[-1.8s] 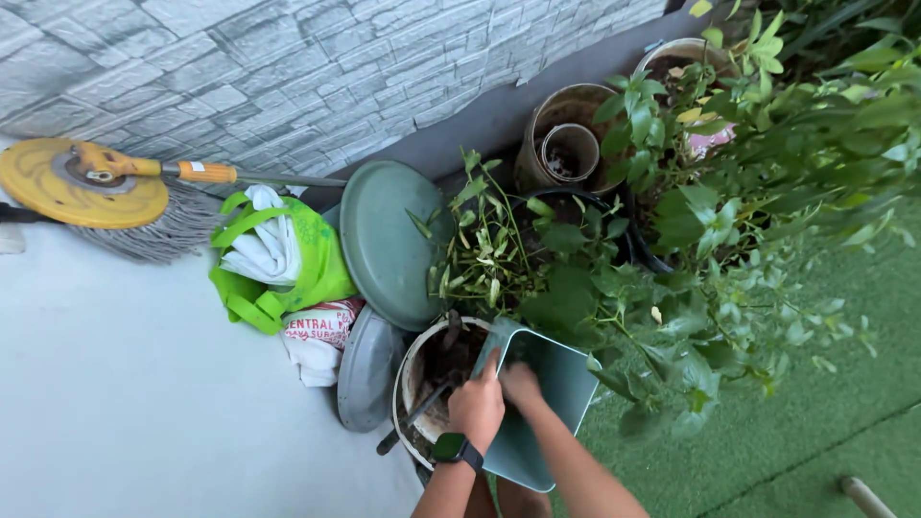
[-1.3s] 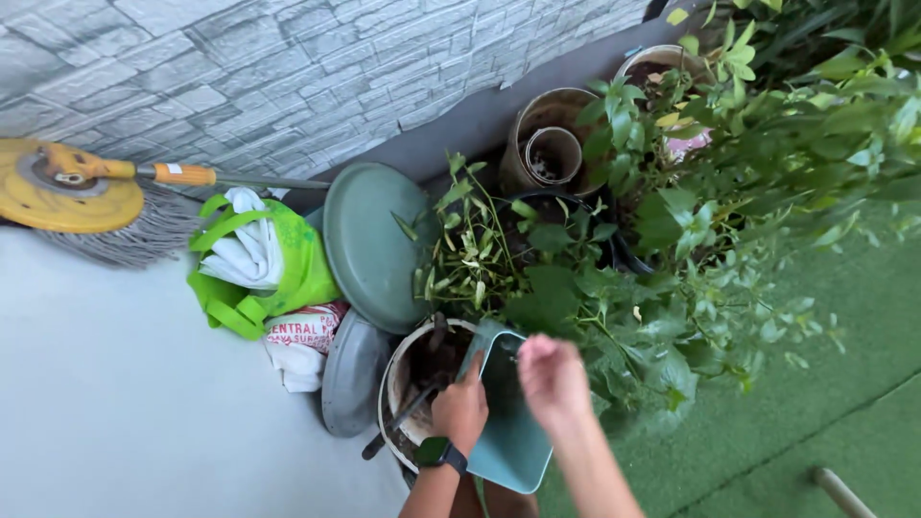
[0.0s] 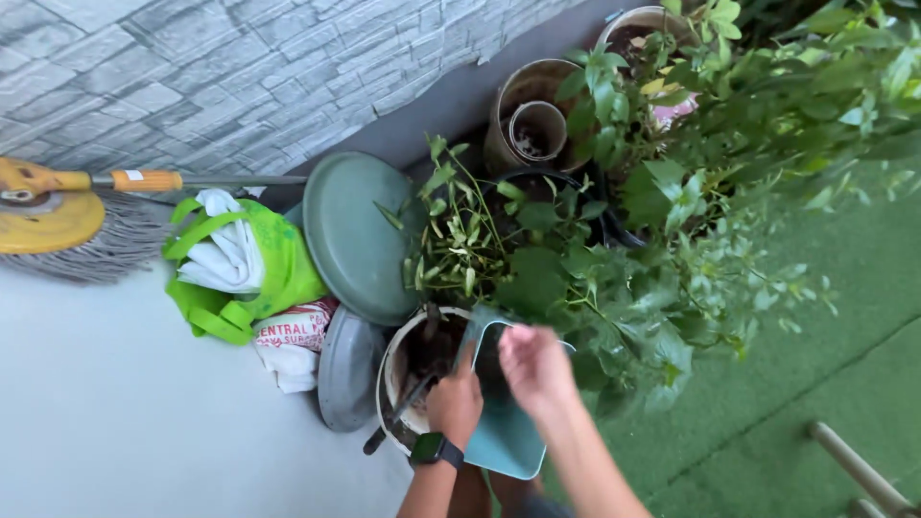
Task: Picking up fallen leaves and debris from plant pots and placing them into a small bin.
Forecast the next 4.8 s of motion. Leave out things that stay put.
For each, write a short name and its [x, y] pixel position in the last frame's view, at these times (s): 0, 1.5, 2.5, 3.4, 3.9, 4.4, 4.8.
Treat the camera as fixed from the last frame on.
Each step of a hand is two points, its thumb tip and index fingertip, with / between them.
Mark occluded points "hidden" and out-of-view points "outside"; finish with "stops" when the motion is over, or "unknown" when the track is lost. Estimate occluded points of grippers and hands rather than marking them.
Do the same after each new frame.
right hand: [533, 323]/[521, 325] [606, 240]/[578, 233] [540, 341]/[528, 336] [482, 352]/[481, 365] [592, 263]/[556, 253] [490, 365]/[503, 373] [497, 339]/[493, 344]

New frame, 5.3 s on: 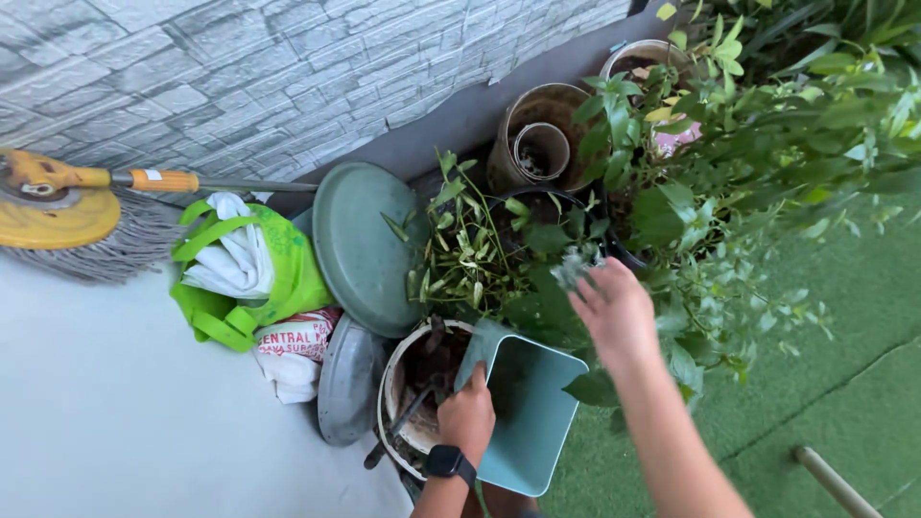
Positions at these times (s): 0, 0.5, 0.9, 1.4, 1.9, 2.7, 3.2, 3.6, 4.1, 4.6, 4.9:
light blue rectangular plastic bin: [521, 409] [529, 401] [520, 408] [518, 414] [531, 425] [514, 418] [540, 469] outside outside outside outside
left hand: [481, 388]/[480, 361] [485, 390]/[483, 364] [480, 389]/[478, 362] [480, 393]/[479, 369] [481, 398]/[477, 374] [477, 397]/[473, 389] [493, 473]/[482, 446] unknown
right hand: [609, 272]/[604, 259] [498, 348]/[495, 361] [538, 349]/[531, 346] [608, 308]/[577, 308] [475, 369]/[469, 378] [629, 367]/[626, 346] outside/[729, 503] outside outside outside outside

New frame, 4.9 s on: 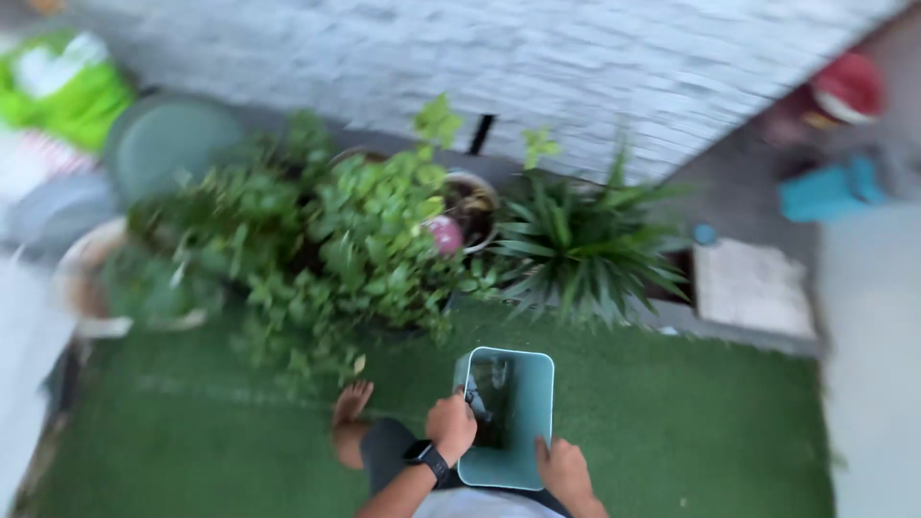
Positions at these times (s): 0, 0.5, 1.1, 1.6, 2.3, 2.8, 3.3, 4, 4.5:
light blue rectangular plastic bin: [507, 417] [475, 401] [453, 374] stops
left hand: [464, 404]/[465, 397] [444, 413]/[434, 409] [430, 380]/[425, 381] [422, 375]/[423, 381] [426, 376]/[428, 380] [424, 371]/[425, 376] stops
right hand: [538, 438]/[550, 454] [501, 394]/[510, 401] [472, 370]/[480, 374] [435, 356]/[427, 366] [411, 285]/[396, 290] [461, 345]/[454, 342] [441, 348]/[436, 354] [423, 307]/[408, 309] [455, 354]/[452, 354]

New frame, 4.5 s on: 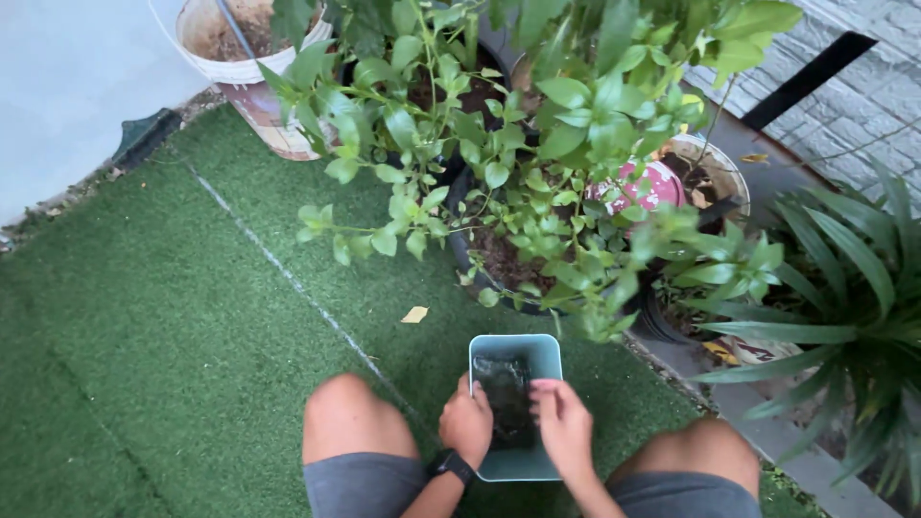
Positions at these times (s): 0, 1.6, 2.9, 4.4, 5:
light blue rectangular plastic bin: [515, 407] hidden hidden outside hidden

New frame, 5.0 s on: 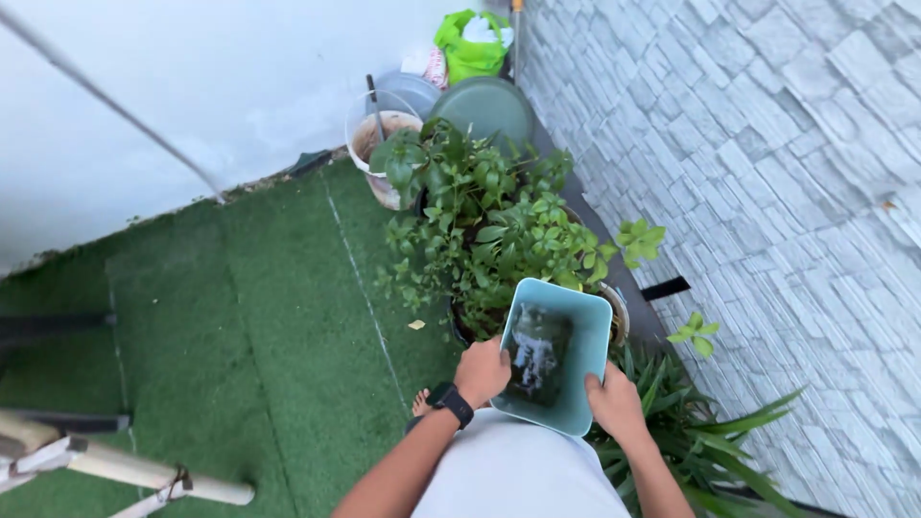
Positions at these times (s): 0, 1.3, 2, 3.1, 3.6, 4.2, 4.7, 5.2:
light blue rectangular plastic bin: [553, 355] [543, 396] [522, 398] [554, 419] [566, 411] [548, 383] [530, 364] [527, 355]
left hand: [506, 356]/[506, 352] [495, 405]/[493, 401] [475, 426]/[471, 422] [505, 405]/[505, 399] [524, 406]/[524, 386] [513, 382]/[511, 364] [502, 368]/[498, 354] [503, 368]/[495, 353]
right hand: [590, 376]/[590, 368] [586, 409]/[585, 395] [566, 401]/[560, 386] [589, 445]/[593, 438] [598, 427]/[600, 420] [575, 397]/[579, 389] [556, 375]/[560, 368] [551, 362]/[555, 364]

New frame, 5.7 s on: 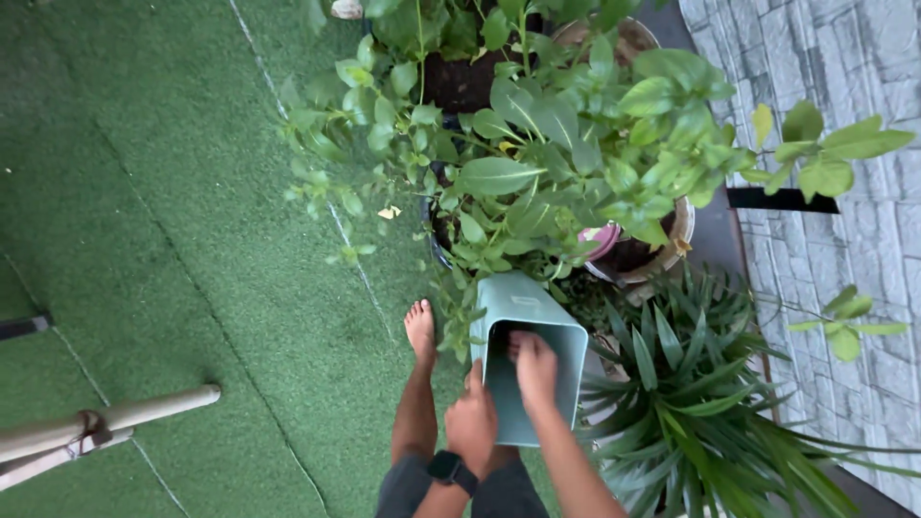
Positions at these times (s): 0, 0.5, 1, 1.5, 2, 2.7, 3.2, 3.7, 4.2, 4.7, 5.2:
light blue rectangular plastic bin: [528, 363] [532, 363] [521, 353] [534, 345] [524, 352] [540, 340] [533, 344] [536, 349] [524, 336] [525, 339] [523, 312]
left hand: [484, 389]/[473, 360] [483, 389]/[472, 355] [480, 382]/[471, 348] [482, 376]/[474, 345] [481, 382]/[472, 346] [494, 377]/[484, 339] [489, 371]/[478, 335] [491, 366]/[482, 339] [537, 405]/[513, 368] [535, 419]/[515, 416] [533, 381]/[513, 379]
right hand: [526, 339]/[516, 336] [517, 334]/[510, 338] [585, 311]/[573, 297] [516, 305]/[509, 308] [583, 235]/[554, 222] [513, 309]/[506, 314] [589, 296]/[563, 286] [576, 365]/[584, 368] [566, 354]/[574, 356] [567, 364]/[576, 367] [563, 332]/[572, 342]

